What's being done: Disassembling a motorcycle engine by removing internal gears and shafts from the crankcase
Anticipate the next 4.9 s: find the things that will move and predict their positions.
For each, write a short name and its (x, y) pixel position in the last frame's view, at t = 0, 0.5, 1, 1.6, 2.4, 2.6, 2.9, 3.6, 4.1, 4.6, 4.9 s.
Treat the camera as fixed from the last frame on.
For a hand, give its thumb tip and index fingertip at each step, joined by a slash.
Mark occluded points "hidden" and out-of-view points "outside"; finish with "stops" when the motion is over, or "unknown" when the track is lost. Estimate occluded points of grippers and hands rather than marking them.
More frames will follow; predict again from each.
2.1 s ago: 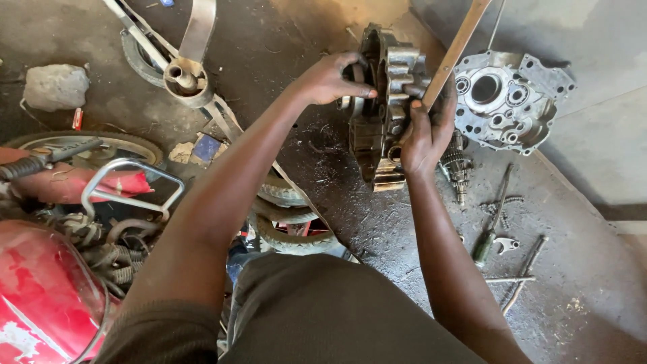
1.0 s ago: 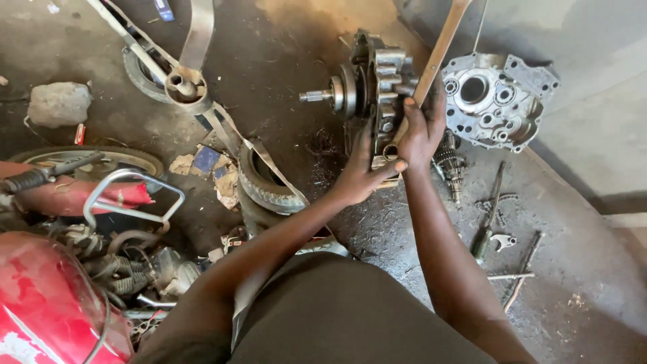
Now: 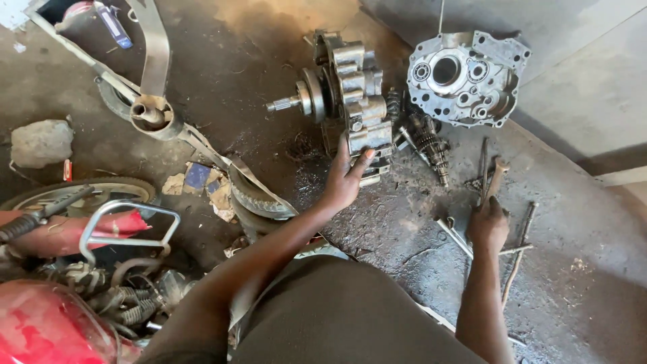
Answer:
long rusty combination wrench: (494, 184) (494, 198) stops
oil-stained crankcase half: (352, 106) (357, 103) (357, 105) (359, 107) (350, 124) (349, 124) (349, 123) (349, 123) (350, 126) (350, 124) (358, 127)
crankshaft with connecting rod: (309, 96) (313, 95) (313, 97) (316, 101) (328, 119) (332, 105) (333, 107) stops
left hand: (369, 153)/(359, 128) (350, 147)/(341, 123) (302, 11)/(317, 15) (328, 48)/(316, 40) (311, 66)/(290, 88) (296, 65)/(285, 90) (297, 103)/(288, 98) (347, 134)/(314, 78) (340, 146)/(329, 86) (339, 143)/(349, 83) (343, 145)/(346, 83)
right hand: (476, 206)/(489, 197) (338, 177)/(401, 134) (342, 167)/(406, 146) (361, 164)/(409, 143) (394, 136)/(405, 126) (390, 133)/(406, 111) (397, 139)/(405, 115) (398, 137)/(407, 113) (397, 142)/(406, 117) (393, 145)/(404, 119) (432, 136)/(452, 114)

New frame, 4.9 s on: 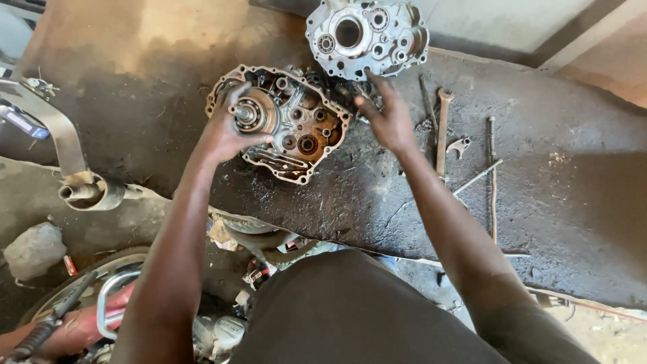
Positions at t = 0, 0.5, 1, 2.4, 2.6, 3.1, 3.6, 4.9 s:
oil-stained crankcase half: (280, 121) (280, 123) (280, 123) (280, 123) (279, 120) (273, 123) (279, 125) (238, 123)
crankshaft with connecting rod: (251, 113) (251, 113) (249, 112) (251, 114) (250, 112) (243, 116) (249, 118) (208, 108)
left hand: (273, 144)/(249, 85) (276, 129)/(248, 85) (273, 134)/(249, 87) (270, 129)/(248, 84) (271, 129)/(246, 83) (235, 166)/(228, 184) (237, 155)/(242, 160) (189, 128)/(187, 141)
right hand: (352, 100)/(362, 71) (350, 84)/(346, 72) (337, 92)/(332, 81) (380, 66)/(378, 59) (346, 103)/(348, 94) (310, 91)/(324, 88) (308, 99)/(314, 94) (275, 114)/(279, 110)

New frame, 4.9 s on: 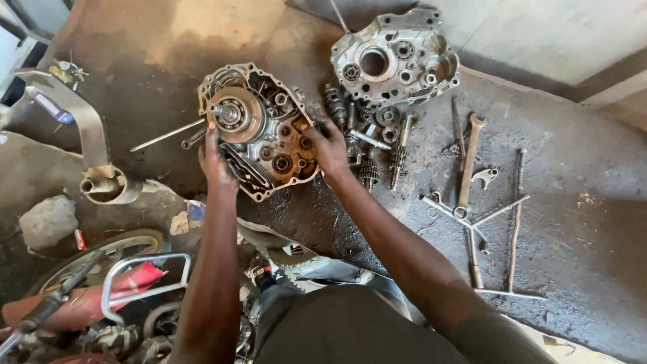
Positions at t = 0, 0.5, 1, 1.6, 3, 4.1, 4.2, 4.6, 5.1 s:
oil-stained crankcase half: (263, 131) (274, 132) (281, 137) (286, 135) (285, 131) (290, 137) (292, 142) (288, 140) (282, 149)
crankshaft with connecting rod: (235, 114) (258, 115) (263, 120) (267, 119) (265, 115) (268, 121) (270, 125) (270, 125) (263, 129)
balancer shaft with counterweight: (369, 140) (369, 140) (369, 140) (369, 140) hidden (362, 132) (369, 130) (359, 82) (213, 83)
left hand: (213, 132)/(209, 142) (238, 129)/(223, 146) (250, 141)/(237, 150) (247, 133)/(240, 135) (251, 130)/(238, 143) (255, 130)/(243, 133) (255, 133)/(244, 135) (260, 180)/(259, 184) (251, 160)/(214, 132)
right hand: (302, 129)/(307, 123) (315, 160)/(327, 131) (449, 106)/(452, 97) (385, 112)/(385, 66) (363, 161)/(356, 129) (367, 137)/(357, 123) (369, 140)/(366, 123) (348, 99)/(361, 83) (214, 105)/(215, 78)

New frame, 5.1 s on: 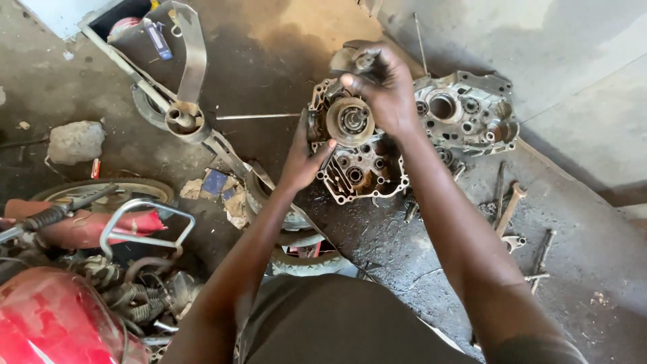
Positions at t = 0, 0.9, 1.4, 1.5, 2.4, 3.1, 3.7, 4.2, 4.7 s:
crankshaft with connecting rod: (350, 120) (348, 125) (345, 125) (345, 124) (347, 125) (348, 124) (347, 124) (335, 121) (355, 120)
balancer shaft with counterweight: (354, 63) (284, 98) (279, 103) (286, 111) (298, 136) (301, 130) (294, 134) (283, 141) (287, 138)
left hand: (336, 141)/(305, 108) (293, 104)/(281, 89) (290, 106)/(278, 92) (291, 108)/(278, 100) (287, 133)/(292, 123) (301, 121)/(296, 124) (285, 132)/(291, 124) (276, 124)/(287, 120) (287, 130)/(273, 141)
right hand: (340, 81)/(354, 60) (344, 124)/(348, 109) (346, 126)/(351, 107) (354, 135)/(377, 114) (336, 165)/(344, 163) (333, 167)/(341, 163) (378, 153)/(377, 144) (333, 125)/(337, 109) (366, 125)/(381, 103)

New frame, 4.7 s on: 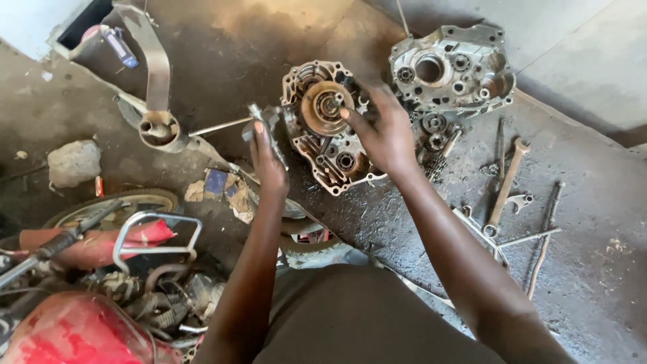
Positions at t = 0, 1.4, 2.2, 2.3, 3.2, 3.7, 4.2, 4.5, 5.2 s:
oil-stained crankcase half: (336, 126) (336, 126) (336, 126) (336, 126) (337, 123) (330, 133) (324, 135) (325, 134) (337, 131)
crankshaft with connecting rod: (327, 106) (327, 111) (328, 110) (329, 107) (328, 105) (322, 115) (315, 119) (317, 118) (319, 109)
balancer shaft with counterweight: (266, 132) (452, 146) stops
left hand: (259, 126)/(252, 137) (323, 166)/(315, 163) (296, 145)/(286, 138) (289, 141)/(281, 136) (288, 122)/(285, 116) (301, 144)/(294, 137) (287, 137)/(280, 128) (291, 143)/(285, 132) (290, 84)/(283, 68)
right hand: (339, 110)/(353, 83) (329, 112)/(325, 100) (329, 105)/(332, 98) (331, 104)/(334, 94) (361, 159)/(372, 137) (362, 157)/(377, 127) (362, 156)/(369, 126) (362, 154)/(370, 124) (330, 108)/(337, 92)

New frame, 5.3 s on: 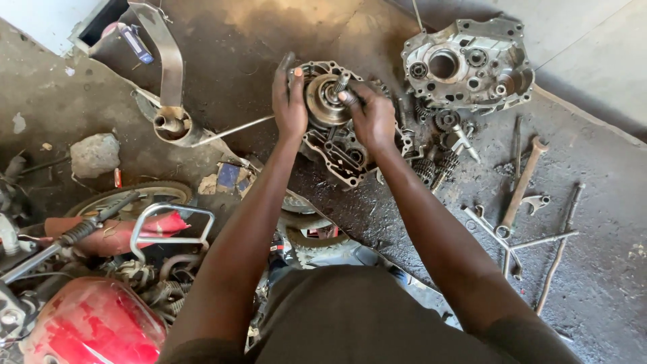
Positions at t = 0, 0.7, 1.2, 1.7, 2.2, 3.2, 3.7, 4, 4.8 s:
oil-stained crankcase half: (346, 123) (363, 111) (368, 118) (371, 120) (371, 116) (369, 117) (363, 119) (356, 120) (358, 127)
crankshaft with connecting rod: (330, 98) (358, 77) (359, 90) (359, 93) (360, 90) (359, 89) (347, 97) (341, 100) (343, 102)
left hand: (301, 73)/(294, 55) (332, 38)/(330, 15) (337, 51)/(330, 29) (339, 43)/(335, 42) (340, 42)/(331, 37) (343, 42)/(337, 36) (328, 49)/(327, 41) (310, 48)/(319, 40) (321, 146)/(313, 139)
right hand: (346, 98)/(347, 85) (349, 94)/(378, 64) (337, 123)/(379, 105) (344, 131)/(377, 111) (348, 133)/(378, 100) (338, 137)/(392, 78) (318, 132)/(366, 80) (328, 135)/(343, 75) (393, 102)/(356, 100)

